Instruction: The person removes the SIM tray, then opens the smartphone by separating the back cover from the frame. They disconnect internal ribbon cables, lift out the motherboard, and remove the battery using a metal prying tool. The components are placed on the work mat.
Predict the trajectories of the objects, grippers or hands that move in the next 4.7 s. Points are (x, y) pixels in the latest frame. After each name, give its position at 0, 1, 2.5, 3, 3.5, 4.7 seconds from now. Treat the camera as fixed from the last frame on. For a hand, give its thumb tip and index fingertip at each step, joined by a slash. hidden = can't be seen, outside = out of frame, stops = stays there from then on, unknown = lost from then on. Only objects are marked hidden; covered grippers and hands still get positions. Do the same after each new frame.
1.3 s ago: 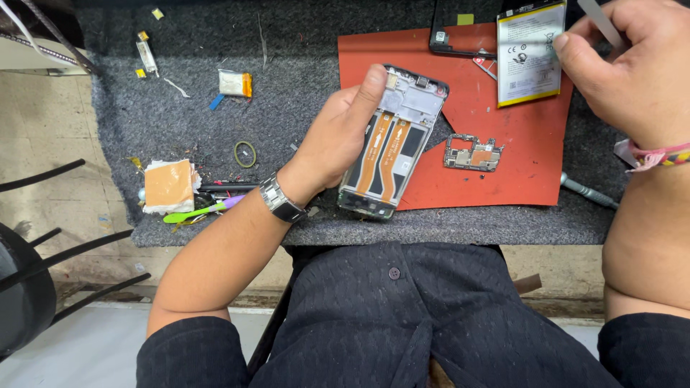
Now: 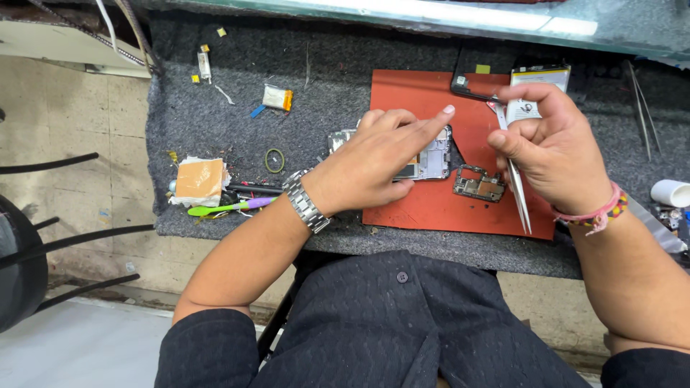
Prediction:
metal tweezers: (514, 172) (522, 128) hidden hidden (537, 55) (492, 161)
left hand: (408, 181)/(449, 107) (395, 188)/(423, 119) (399, 190)/(426, 117) (399, 187)/(426, 115) (400, 184)/(426, 115) (397, 185)/(419, 132)
right hand: (497, 136)/(500, 109) (478, 145)/(468, 138) unknown

